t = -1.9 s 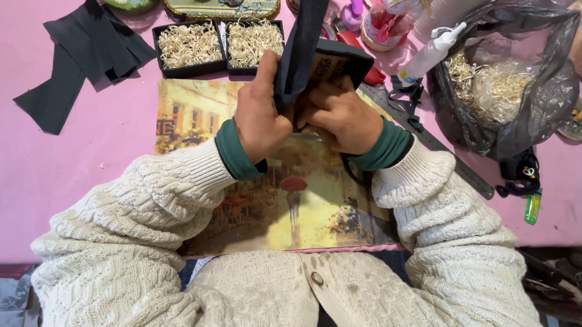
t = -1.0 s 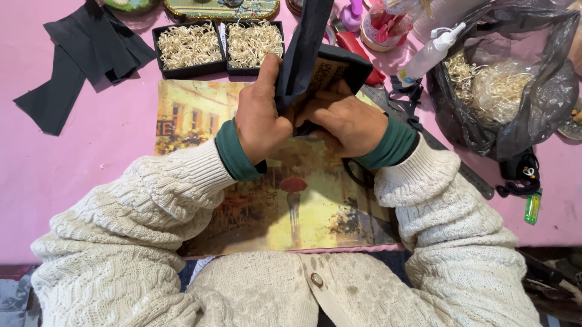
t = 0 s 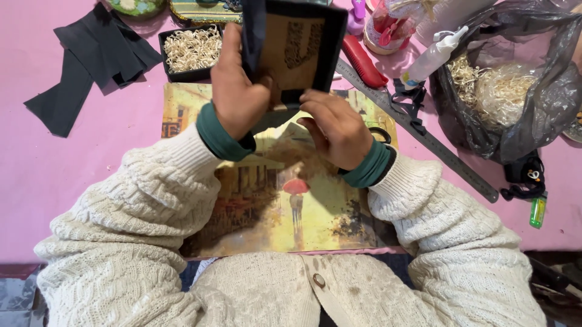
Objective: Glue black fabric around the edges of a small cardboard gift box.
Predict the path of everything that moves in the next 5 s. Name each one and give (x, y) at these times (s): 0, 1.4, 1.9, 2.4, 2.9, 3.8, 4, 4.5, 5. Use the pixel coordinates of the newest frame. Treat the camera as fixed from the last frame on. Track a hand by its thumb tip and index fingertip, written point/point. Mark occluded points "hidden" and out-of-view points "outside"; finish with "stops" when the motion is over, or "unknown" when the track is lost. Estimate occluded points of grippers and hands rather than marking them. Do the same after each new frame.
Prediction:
cardboard box partly covered in black fabric: (293, 56) (296, 70) (297, 72) (297, 74) (293, 74) (287, 74) (286, 72) (287, 74) (300, 50)
left hand: (259, 78)/(255, 34) (269, 87)/(267, 55) (270, 91)/(267, 55) (273, 92)/(268, 58) (273, 91)/(265, 61) (267, 88)/(261, 63) (266, 87)/(260, 64) (267, 89)/(259, 65) (266, 73)/(258, 35)
right hand: (303, 118)/(303, 103) (298, 128)/(295, 110) (300, 125)/(293, 112) (298, 128)/(292, 116) (295, 119)/(296, 110) (312, 106)/(316, 102) (315, 118)/(316, 103) (315, 112)/(307, 95) (351, 64)/(359, 48)

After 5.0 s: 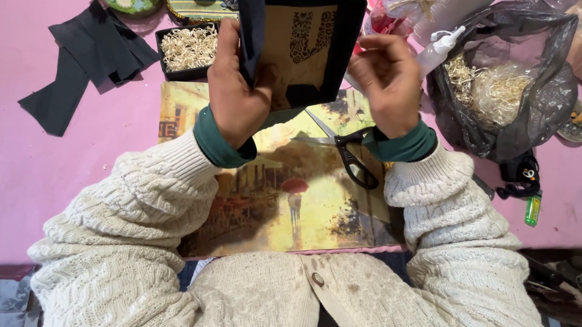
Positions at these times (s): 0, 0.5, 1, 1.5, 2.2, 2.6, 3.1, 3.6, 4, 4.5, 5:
cardboard box partly covered in black fabric: (300, 47) (324, 72) (326, 73) (324, 75) (324, 79) (325, 79) (327, 85) (326, 85) (326, 85) (317, 78) (290, 61)
left hand: (265, 71)/(257, 32) (288, 103)/(282, 62) (282, 104)/(283, 61) (311, 105)/(287, 64) (296, 107)/(291, 70) (287, 105)/(288, 65) (298, 114)/(294, 77) (306, 111)/(295, 78) (309, 109)/(292, 76) (287, 97)/(280, 63) (271, 79)/(256, 35)
right hand: (351, 61)/(359, 46) (332, 105)/(335, 91) (336, 91)/(343, 85) (345, 84)/(343, 76) (349, 76)/(344, 62) (355, 72)/(347, 50) (364, 66)/(359, 56) (364, 60)/(357, 48) (366, 63)/(354, 52) (352, 75)/(344, 71) (329, 82)/(328, 89)

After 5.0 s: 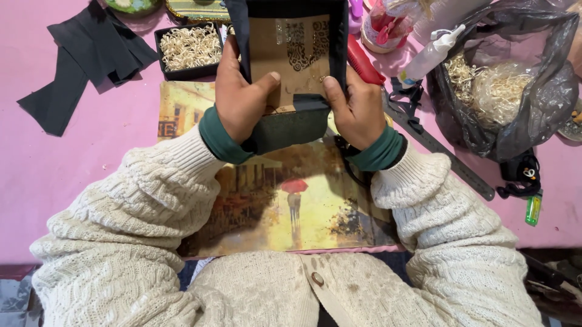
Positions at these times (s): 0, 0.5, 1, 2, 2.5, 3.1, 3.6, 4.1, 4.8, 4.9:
cardboard box partly covered in black fabric: (291, 60) (304, 74) (318, 109) (310, 79) (336, 71) (326, 120) (327, 117) (299, 62) (322, 81) (323, 75)
clear glue bottle with white nozzle and blue label: (426, 59) (426, 59) (426, 59) (426, 59) (426, 59) (426, 59) (426, 59) (426, 59) (449, 29) (469, 18)
left hand: (271, 78)/(257, 34) (282, 92)/(282, 64) (295, 117)/(296, 98) (287, 95)/(285, 67) (313, 117)/(302, 77) (314, 144)/(311, 78) (307, 113)/(314, 98) (271, 95)/(275, 54) (292, 91)/(302, 83) (279, 54)/(277, 77)
right hand: (330, 81)/(329, 88) (408, 79)/(355, 13) (365, 139)/(354, 115) (423, 39)/(429, 11) (393, 64)/(396, 16) (346, 92)/(338, 55) (382, 72)/(354, 58) (453, 17)/outside (437, 27)/(459, 19) outside

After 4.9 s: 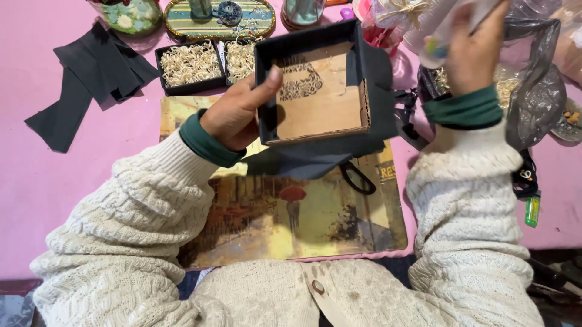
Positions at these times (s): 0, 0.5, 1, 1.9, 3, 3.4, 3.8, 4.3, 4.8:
cardboard box partly covered in black fabric: (315, 87) (316, 90) (316, 111) (316, 135) (312, 129) (314, 135) stops
clear glue bottle with white nozzle and blue label: (452, 29) (464, 58) (501, 60) (489, 126) (482, 100) (481, 110) (481, 104) (478, 115) (478, 111)
left hand: (272, 70)/(271, 91) (290, 108)/(292, 87) (261, 70)/(305, 86) (284, 89)/(299, 114) (275, 88)/(276, 121) (279, 90)/(281, 124) (280, 92)/(287, 124) (279, 94)/(286, 124) (281, 95)/(294, 121)
right hand: (464, 5)/outside (513, 19)/(423, 48) (519, 95)/(528, 24) (483, 164)/(522, 90) (483, 129)/(538, 42) (449, 127)/(529, 67) (458, 106)/(537, 64) (442, 123)/(491, 92) (450, 121)/(519, 77)

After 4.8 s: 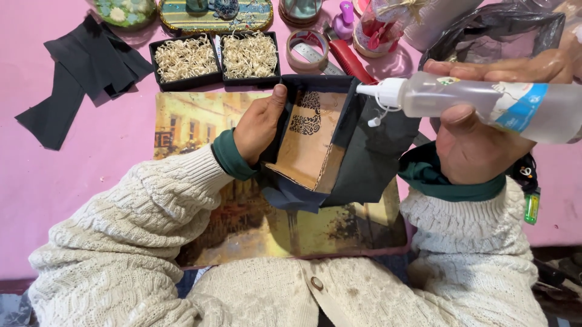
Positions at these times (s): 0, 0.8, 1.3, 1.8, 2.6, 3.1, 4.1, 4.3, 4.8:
cardboard box partly covered in black fabric: (311, 134) (310, 129) (305, 122) (306, 122) (303, 114) stops
clear glue bottle with white nozzle and blue label: (482, 104) (486, 92) (465, 118) (466, 102) (449, 113) (460, 107) (429, 159) (436, 142) (439, 134)
left hand: (280, 90)/(293, 117) (277, 87)/(283, 119) (272, 82)/(274, 119) (273, 83)/(275, 118) (267, 76)/(278, 111) (267, 77)/(280, 110) (265, 74)/(272, 108) stops
right hand: (452, 115)/(523, 69) (446, 95)/(557, 46) (432, 126)/(488, 82) (429, 108)/(494, 80) (422, 128)/(461, 87) (444, 118)/(478, 77) (403, 181)/(430, 136) (404, 157)/(446, 115) (414, 151)/(448, 105)

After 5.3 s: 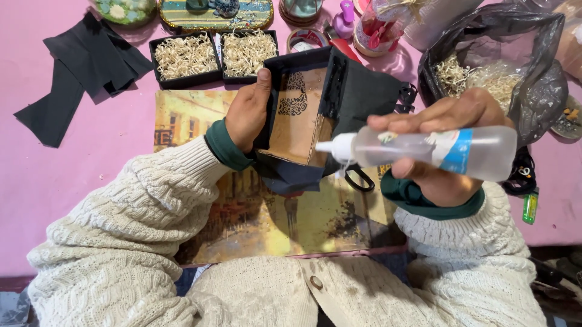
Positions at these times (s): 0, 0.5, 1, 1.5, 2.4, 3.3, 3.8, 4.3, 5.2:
cardboard box partly covered in black fabric: (299, 110) (298, 107) (297, 104) (301, 95) (306, 81) stops
clear glue bottle with white nozzle and blue label: (426, 150) (428, 150) (423, 155) (467, 129) (466, 154) (422, 162) (399, 172) (472, 168) (415, 168)
left hand: (262, 74)/(272, 108) (261, 71)/(268, 108) (258, 71)/(265, 107) (255, 64)/(273, 99) (272, 83)/(281, 104) (268, 81)/(285, 102) stops
right hand: (403, 172)/(425, 127) (400, 170)/(425, 129) (397, 176)/(417, 135) (438, 136)/(483, 95) (426, 203)/(524, 146) (395, 200)/(434, 160) (370, 206)/(406, 176) (451, 213)/(515, 187) (384, 199)/(416, 171)

